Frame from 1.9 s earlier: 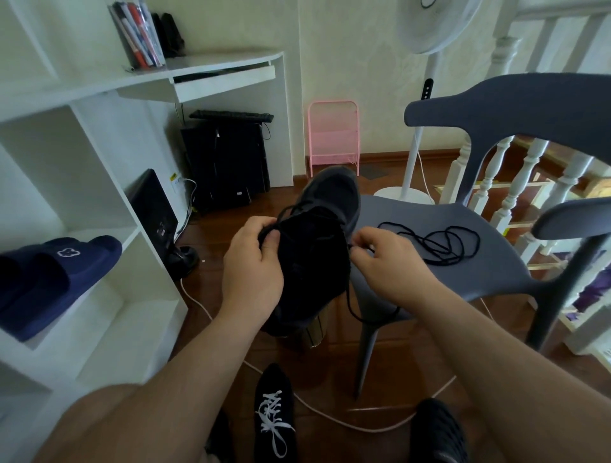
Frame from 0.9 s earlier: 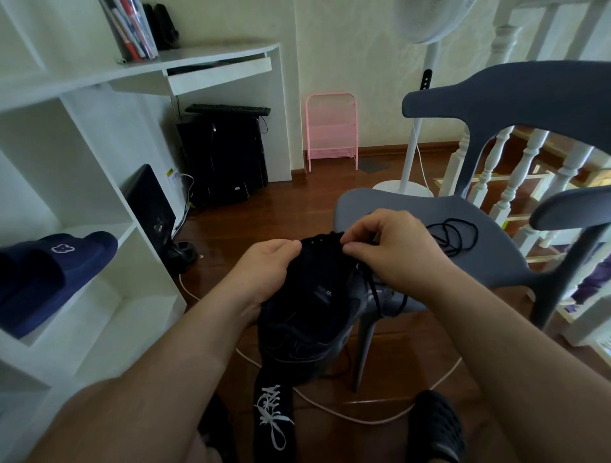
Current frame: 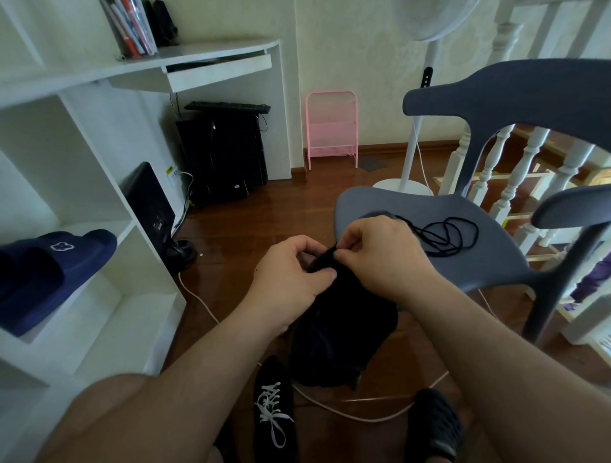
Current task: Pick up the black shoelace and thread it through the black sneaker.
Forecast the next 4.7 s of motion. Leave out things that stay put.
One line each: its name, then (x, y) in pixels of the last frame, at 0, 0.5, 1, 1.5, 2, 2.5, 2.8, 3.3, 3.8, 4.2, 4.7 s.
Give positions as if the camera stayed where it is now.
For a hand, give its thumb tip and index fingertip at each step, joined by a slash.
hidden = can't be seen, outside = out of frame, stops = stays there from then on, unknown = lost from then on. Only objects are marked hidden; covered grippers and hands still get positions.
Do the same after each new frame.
black sneaker: (342, 310) (340, 306) (332, 239) (344, 232) (345, 234) (341, 236) (351, 234) (321, 257) (328, 249) (346, 280) (345, 273)
black shoelace: (334, 248) (334, 242) (331, 197) (303, 224) (288, 226) (305, 233) (290, 241) (273, 229) (277, 209) (279, 213) (296, 217)
left hand: (336, 268)/(333, 254) (326, 260)/(330, 227) (311, 235)/(290, 201) (275, 220)/(291, 214) (248, 216)/(253, 220) (291, 228)/(288, 239) (263, 238)/(255, 248) (257, 216)/(278, 185) (311, 275)/(323, 222) (336, 236)/(338, 224) (303, 218)/(307, 207)
right hand: (332, 248)/(343, 253) (326, 252)/(336, 240) (367, 225)/(385, 245) (381, 207)/(390, 228) (384, 204)/(394, 227) (377, 205)/(384, 225) (389, 201)/(384, 211) (365, 244)/(345, 241) (360, 230)/(344, 231) (364, 228)/(364, 194) (378, 232)/(356, 229)

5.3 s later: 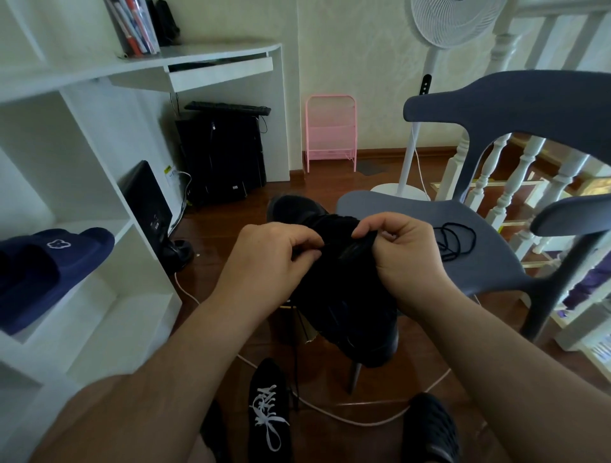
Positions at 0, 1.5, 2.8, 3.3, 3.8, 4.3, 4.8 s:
black sneaker: (340, 282) (340, 283) (345, 299) (339, 248) (331, 227) (318, 224) (313, 223)
black shoelace: (294, 334) (319, 221) (337, 245) (289, 228) (282, 204) (379, 224) (367, 227)
left hand: (316, 250)/(325, 237) (312, 216)/(319, 215) (355, 262)/(331, 240) (319, 263)/(316, 270) (292, 233)/(297, 245) (275, 223)/(275, 240) (267, 219)/(270, 233)
right hand: (370, 240)/(352, 238) (362, 231)/(361, 222) (349, 238)/(345, 245) (381, 216)/(371, 216) (359, 231)/(354, 222) (431, 192)/(423, 191) (373, 223)/(374, 235)

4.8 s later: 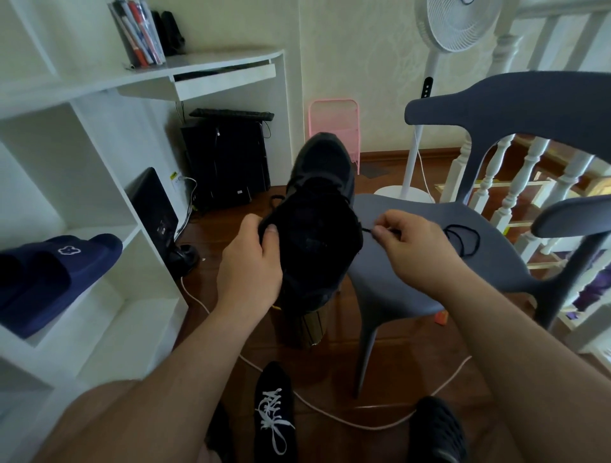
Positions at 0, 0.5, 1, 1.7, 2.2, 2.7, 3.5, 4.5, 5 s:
black sneaker: (315, 227) (321, 235) (311, 232) (355, 259) (354, 269) (342, 294) (334, 308) (332, 315) (361, 293)
black shoelace: (368, 230) (364, 232) (365, 229) (319, 305) (314, 230) (345, 258) (355, 274) (347, 265) (312, 236)
left hand: (269, 223)/(273, 237) (278, 231)/(282, 229) (265, 230)/(275, 204) (313, 243)/(313, 225) (294, 227)/(298, 237) (343, 260)/(344, 270) (334, 261)/(337, 271) (332, 272)/(347, 264) (279, 234)/(288, 223)
right hand: (374, 226)/(376, 239) (360, 230)/(361, 250) (374, 214)/(364, 206) (382, 225)/(380, 232) (378, 235)/(359, 202) (356, 257)/(344, 262) (344, 264)/(328, 266) (346, 269)/(336, 271) (388, 255)/(375, 259)

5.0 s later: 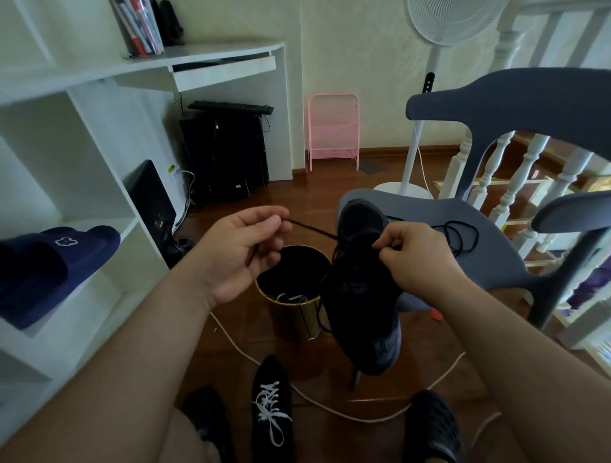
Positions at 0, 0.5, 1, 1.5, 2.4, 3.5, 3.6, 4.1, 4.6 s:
black sneaker: (361, 286) (355, 284) (343, 277) (359, 282) (358, 301) (343, 291) (340, 290) (348, 272) (368, 257)
black shoelace: (313, 229) (297, 223) (333, 239) (330, 265) (348, 247) (336, 242) (335, 241) (369, 227) (397, 216)
left hand: (280, 227)/(289, 215) (237, 194)/(252, 191) (327, 239)/(332, 248) (338, 267)/(332, 266) (339, 247)/(342, 241) (331, 242)/(333, 246) (332, 240)/(332, 244) (331, 255)/(329, 246) (337, 290)/(336, 257)
right hand: (388, 249)/(375, 252) (374, 245)/(368, 217) (362, 239)/(355, 227) (372, 239)/(360, 241) (353, 248)/(353, 257) (334, 241)/(337, 239) (335, 234)/(339, 242) (382, 209)/(378, 231) (412, 201)/(403, 222)

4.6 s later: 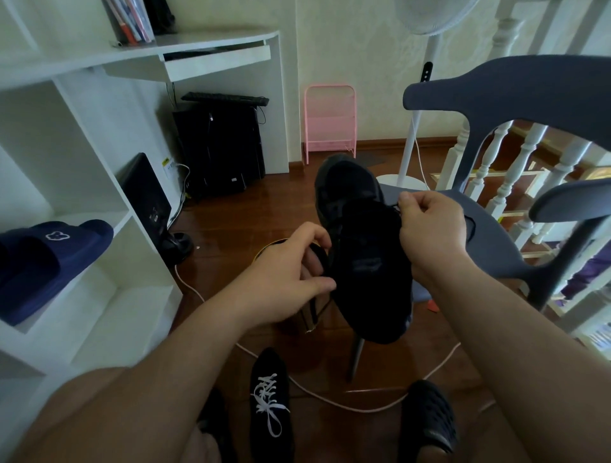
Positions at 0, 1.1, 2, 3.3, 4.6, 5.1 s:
black sneaker: (365, 248) (318, 230) (299, 233) (316, 245) (296, 221) (299, 269)
black shoelace: (393, 207) (369, 208) (359, 232) (356, 251) (351, 234) (358, 283)
left hand: (333, 281)/(332, 248) (277, 218)/(273, 239) (261, 227)/(267, 214) (281, 219)/(283, 209) (246, 198)/(249, 190) (273, 220)/(280, 234)
right hand: (409, 192)/(400, 213) (401, 188)/(385, 194) (386, 244)/(386, 252) (364, 238)/(363, 237) (367, 250)/(373, 261) (356, 212)/(341, 206)

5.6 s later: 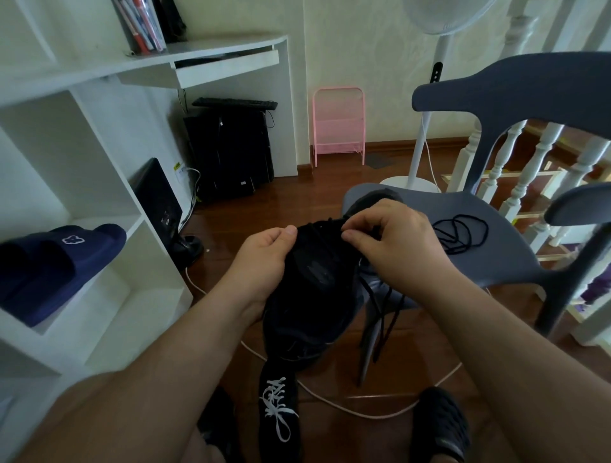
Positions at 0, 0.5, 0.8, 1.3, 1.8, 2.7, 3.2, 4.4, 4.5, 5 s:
black sneaker: (315, 282) (325, 285) (333, 287) (353, 286) (353, 291) (358, 287) (332, 234) (349, 238) (346, 243) (354, 238)
black shoelace: (372, 298) (383, 311) (390, 330) (335, 235) (338, 235) (341, 229) (328, 196) (303, 235) (319, 225) (311, 235)
left hand: (294, 227)/(313, 241) (302, 227)/(314, 240) (309, 234)/(320, 241) (334, 274)/(330, 222) (332, 287)/(335, 228) (311, 287)/(325, 228) (306, 256)/(287, 195) (274, 222)/(289, 215) (309, 230)/(311, 226) (259, 268)/(256, 272)
right hand: (345, 231)/(340, 232) (344, 225)/(340, 228) (341, 224)/(337, 226) (348, 235)/(337, 225) (338, 239)/(345, 223) (351, 233)/(350, 221) (364, 237)/(373, 243) (385, 206)/(388, 220) (380, 210)/(383, 223) (392, 205)/(395, 221)

